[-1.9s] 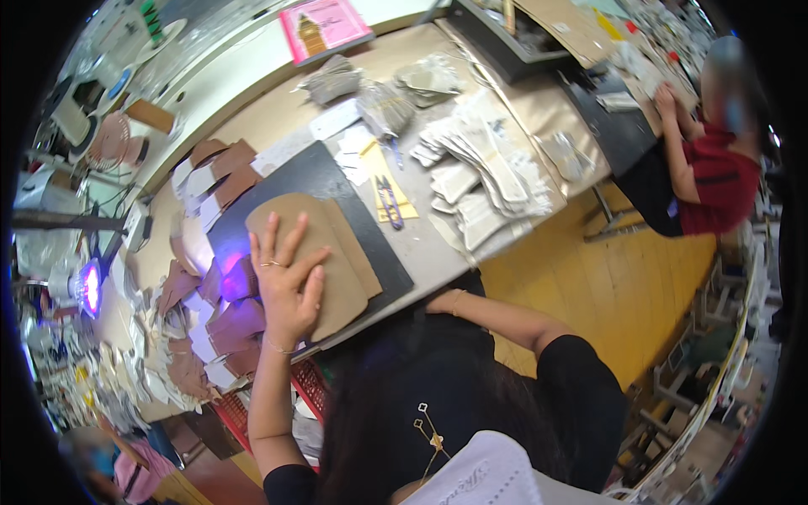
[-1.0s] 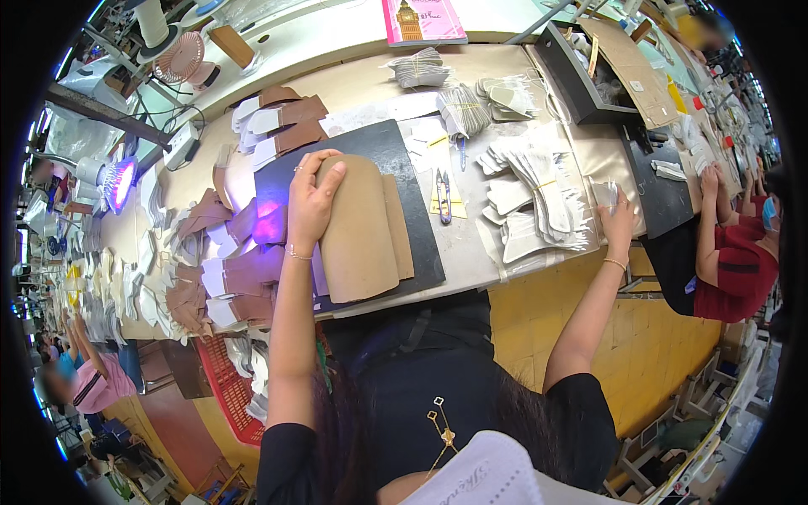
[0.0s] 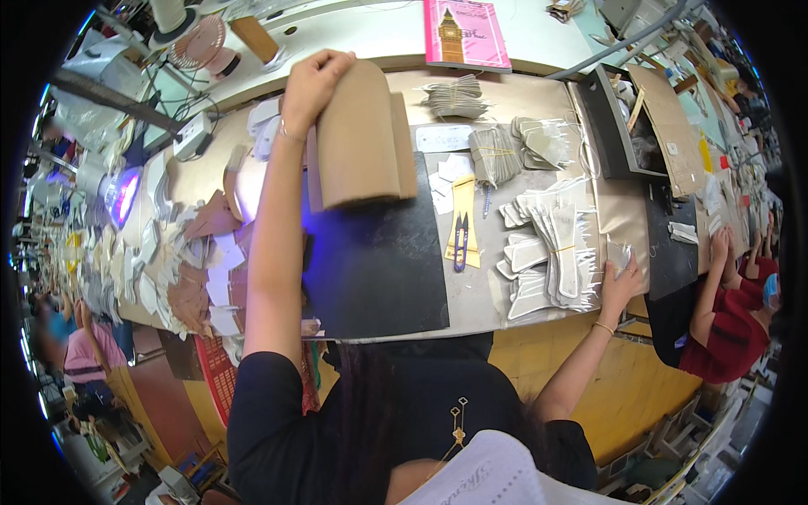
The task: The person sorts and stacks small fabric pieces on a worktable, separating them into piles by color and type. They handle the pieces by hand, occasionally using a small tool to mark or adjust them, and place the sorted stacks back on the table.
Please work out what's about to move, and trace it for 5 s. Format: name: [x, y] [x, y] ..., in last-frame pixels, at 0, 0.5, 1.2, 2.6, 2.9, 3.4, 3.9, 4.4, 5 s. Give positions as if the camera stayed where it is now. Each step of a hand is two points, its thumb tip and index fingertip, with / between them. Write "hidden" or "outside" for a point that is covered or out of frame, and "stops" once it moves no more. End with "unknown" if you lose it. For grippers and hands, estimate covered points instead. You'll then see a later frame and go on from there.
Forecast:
curved brown cardboard form: [360, 136] [361, 99] [373, 99] stops
bundle of grey-white fabric pieces: [558, 246] [558, 246] [563, 246] [581, 252] [648, 280] [485, 239] [384, 287] [298, 238] [362, 258]
yellow rubber band: [561, 249] [561, 249] [570, 242] [582, 243] [647, 275] [483, 230] [388, 290] hidden hidden
left hand: [351, 57]/[350, 67] [357, 32]/[354, 36] [526, 265]/[534, 257] [527, 296]/[539, 232] [526, 297]/[538, 231] [502, 250]/[510, 232] [379, 268]/[397, 262] [275, 236]/[308, 206] [375, 277]/[383, 249]
right hand: [611, 263]/[634, 253] [599, 251]/[620, 238] [564, 249]/[593, 212] [596, 246]/[595, 226] [662, 294]/[648, 262] [504, 264]/[512, 232] [391, 311]/[404, 299] [438, 256]/[446, 257] [371, 238]/[387, 216]

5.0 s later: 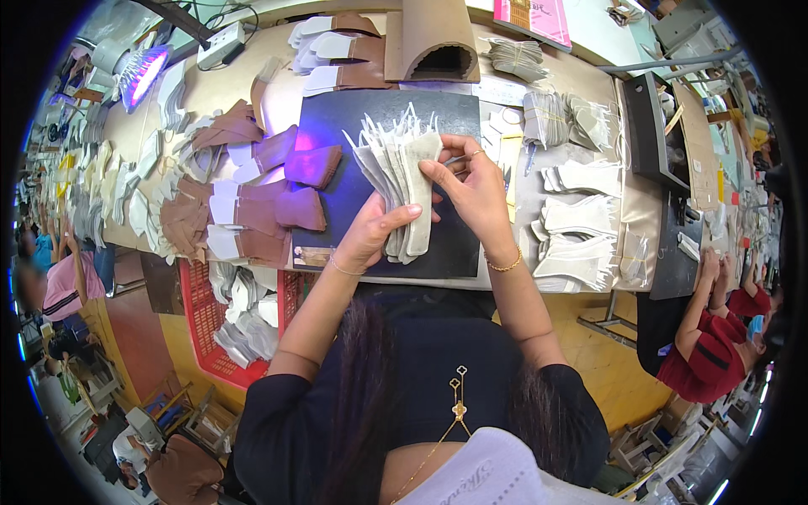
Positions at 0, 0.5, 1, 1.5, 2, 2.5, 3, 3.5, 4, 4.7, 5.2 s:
bundle of grey-white fabric pieces: [401, 187] [403, 190] [413, 211] [394, 225] [385, 202] [389, 200] [366, 206] [331, 214] [320, 221] [343, 219] [334, 221]
grey-white fabric piece: hidden hidden hidden hidden hidden [397, 193] [433, 177] [411, 169] [411, 169] [411, 169] hidden
grey-white fabric piece: hidden hidden hidden hidden hidden hidden hidden [399, 201] [383, 188] stops
grey-white fabric piece: hidden hidden hidden hidden hidden hidden hidden hidden hidden [464, 173] [433, 178]
left hand: [420, 206]/[426, 181] [410, 209]/[429, 191] [430, 235]/[440, 213] [273, 195]/[400, 194] [407, 213]/[415, 183] [403, 196]/[414, 181] [365, 192]/[386, 184] [335, 206]/[353, 191] [330, 221]/[340, 202] [344, 209]/[371, 197] [340, 208]/[349, 189]
right hand: [421, 165]/[439, 148] [489, 189]/[511, 187] [433, 199]/[436, 148] [431, 261]/[431, 223] [427, 201]/[438, 168] [419, 174]/[426, 136] [443, 128]/[451, 108] [399, 149]/[400, 142] [357, 187]/[356, 162] [458, 139]/[468, 138] [390, 154]/[393, 157]

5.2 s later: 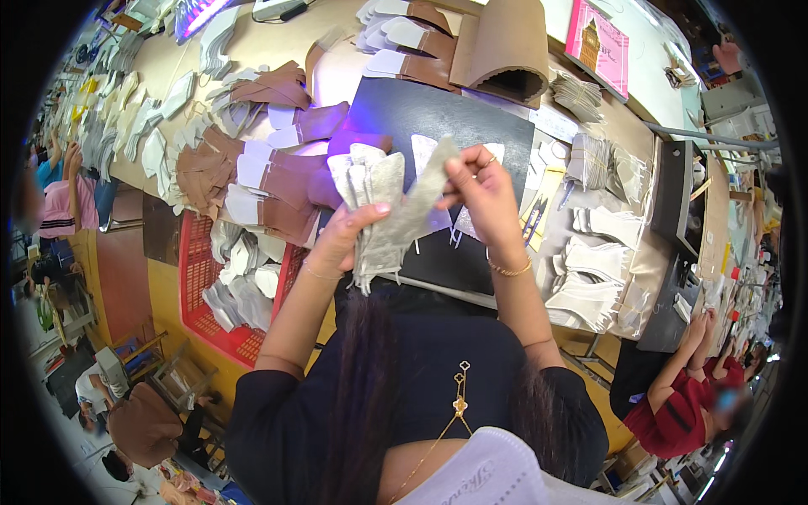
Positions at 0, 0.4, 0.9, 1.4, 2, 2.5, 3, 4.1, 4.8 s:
bundle of grey-white fabric pieces: [371, 212] [322, 219] [362, 213] [374, 216] [392, 215] [390, 215] [386, 217] [333, 218] [374, 217]
grey-white fabric piece: [420, 199] [421, 183] [425, 193] [425, 176] [425, 176] [425, 176] [425, 176] [425, 176] hidden
grey-white fabric piece: hidden hidden hidden [506, 217] [489, 174] hidden hidden hidden hidden
grey-white fabric piece: hidden hidden hidden hidden [421, 223] [482, 197] [485, 177] hidden hidden
grey-white fabric piece: hidden hidden hidden hidden hidden hidden hidden [427, 228] [430, 187]
left hand: [384, 201]/[391, 183] [326, 227]/[347, 203] [375, 219]/[383, 197] [389, 211]/[403, 206] [406, 199]/[417, 189] [409, 214]/[418, 199] [411, 233]/[419, 199] [329, 207]/[370, 197] [384, 207]/[404, 201]
right hand: [446, 161]/[446, 163] [435, 148]/[442, 149] [435, 148]/[445, 132] [525, 170]/[526, 161] [446, 200]/[453, 188] [497, 156]/[517, 140] [423, 220]/[423, 205] [439, 182]/[429, 175] [409, 208]/[409, 184]

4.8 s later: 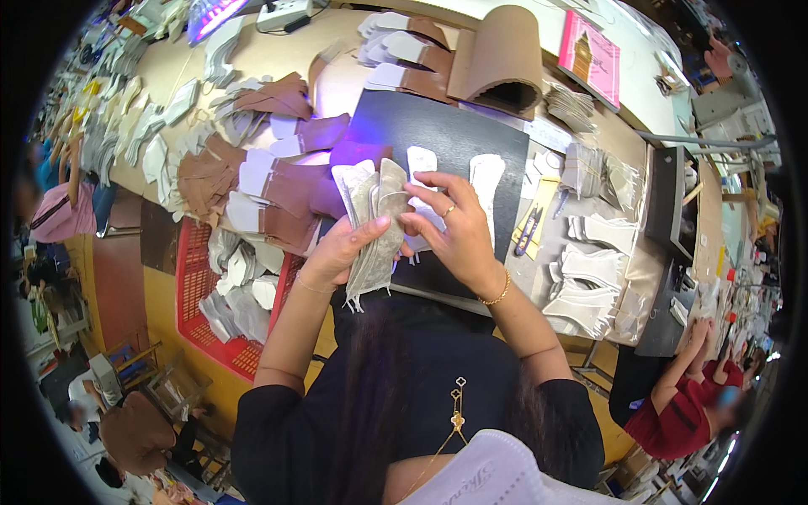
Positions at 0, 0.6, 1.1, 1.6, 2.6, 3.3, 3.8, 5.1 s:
bundle of grey-white fabric pieces: [375, 225] [378, 228] [388, 233] [338, 231] [390, 230] [364, 219] [377, 218] [416, 239]
grey-white fabric piece: [393, 221] [503, 231] [487, 187] [487, 187] [487, 187] hidden hidden hidden
grey-white fabric piece: hidden hidden [407, 233] [420, 209] stops
grey-white fabric piece: hidden hidden hidden hidden [406, 248] [479, 209] [490, 187] [490, 187]
left hand: [385, 215]/[404, 210] [388, 214]/[412, 211] [398, 213]/[421, 213] [356, 237]/[376, 218] [367, 210]/[423, 227] [374, 213]/[399, 196] [380, 208]/[408, 183] [423, 257]/[428, 234]
right hand: [410, 216]/[410, 192] [510, 168]/[516, 161] [426, 227]/[437, 200] [420, 172]/[433, 134] [422, 250]/[427, 241] [500, 179]/[506, 156] [442, 243]/[451, 232] [446, 211]/[440, 208]

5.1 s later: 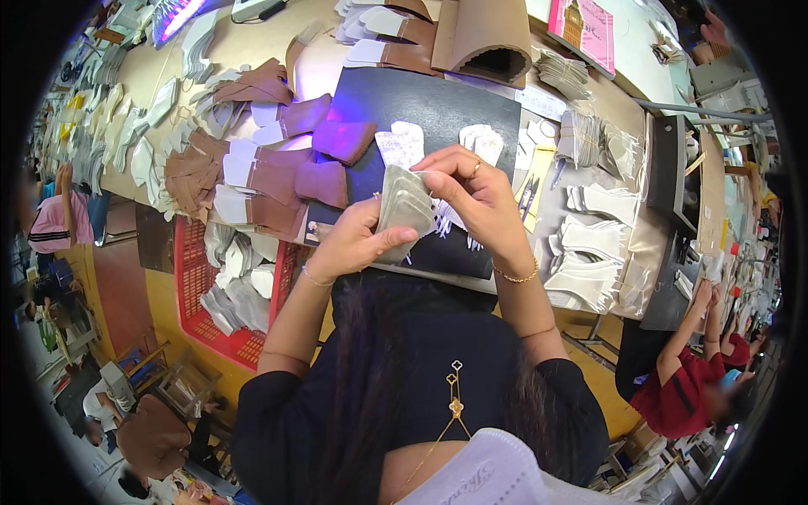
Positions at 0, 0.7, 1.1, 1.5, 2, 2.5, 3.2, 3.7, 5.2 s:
bundle of grey-white fabric pieces: [404, 212] [366, 211] [372, 209] [408, 180] [416, 178] [420, 164] [449, 160] [470, 139] [448, 107]
grey-white fabric piece: hidden [514, 268] [563, 253] [476, 177] [463, 166] [483, 175] [456, 162] hidden hidden
stack of grey-white fabric pieces: [583, 279] [583, 279] [583, 279] [583, 279] [583, 279] [583, 279] [583, 279] [583, 279] [568, 287]
left hand: [412, 231]/[418, 206] [350, 176]/[354, 164] [364, 148]/[371, 147] [404, 155]/[379, 138] [412, 172]/[403, 161] [424, 169]/[405, 143] [433, 139]/[433, 135] [444, 177]/[449, 127] [471, 261]/[493, 225]
right hand: [432, 181]/[427, 178] [575, 190]/[560, 202] [609, 191]/[598, 200] [497, 132]/[500, 136] [467, 175]/[485, 173] [479, 182]/[509, 146] [469, 167]/[462, 141] [518, 163]/[539, 138] [559, 297]/[568, 266]

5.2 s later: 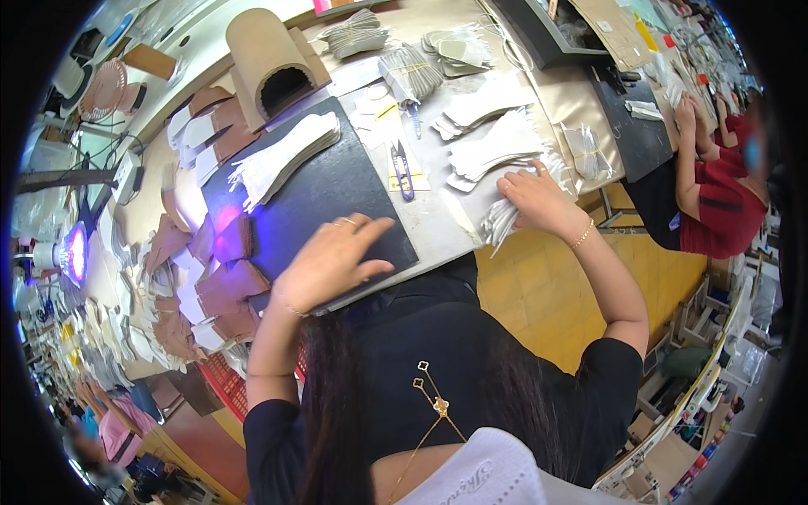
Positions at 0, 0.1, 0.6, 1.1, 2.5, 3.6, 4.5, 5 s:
stack of grey-white fabric pieces: [520, 208] [519, 208] [548, 220] [339, 207] [278, 280] [254, 306] [269, 288] [274, 286]
grey-white fabric piece: hidden hidden hidden hidden [321, 260] [317, 242] stops
grey-white fabric piece: hidden hidden hidden hidden hidden hidden [408, 220] [338, 261]
left hand: [384, 265]/[384, 220] [408, 261]/[413, 223] [479, 190]/[487, 171] [363, 197]/[360, 165] [290, 277]/[287, 252] [269, 310]/[260, 278] [287, 285]/[287, 266] [289, 280]/[299, 255]
right hand: [520, 223]/[504, 190] [522, 226]/[506, 194] [540, 233]/[557, 202] [384, 196]/[373, 170] [312, 224]/[321, 220] [293, 232]/[284, 199] [363, 183]/[363, 165] [305, 256]/[281, 226]

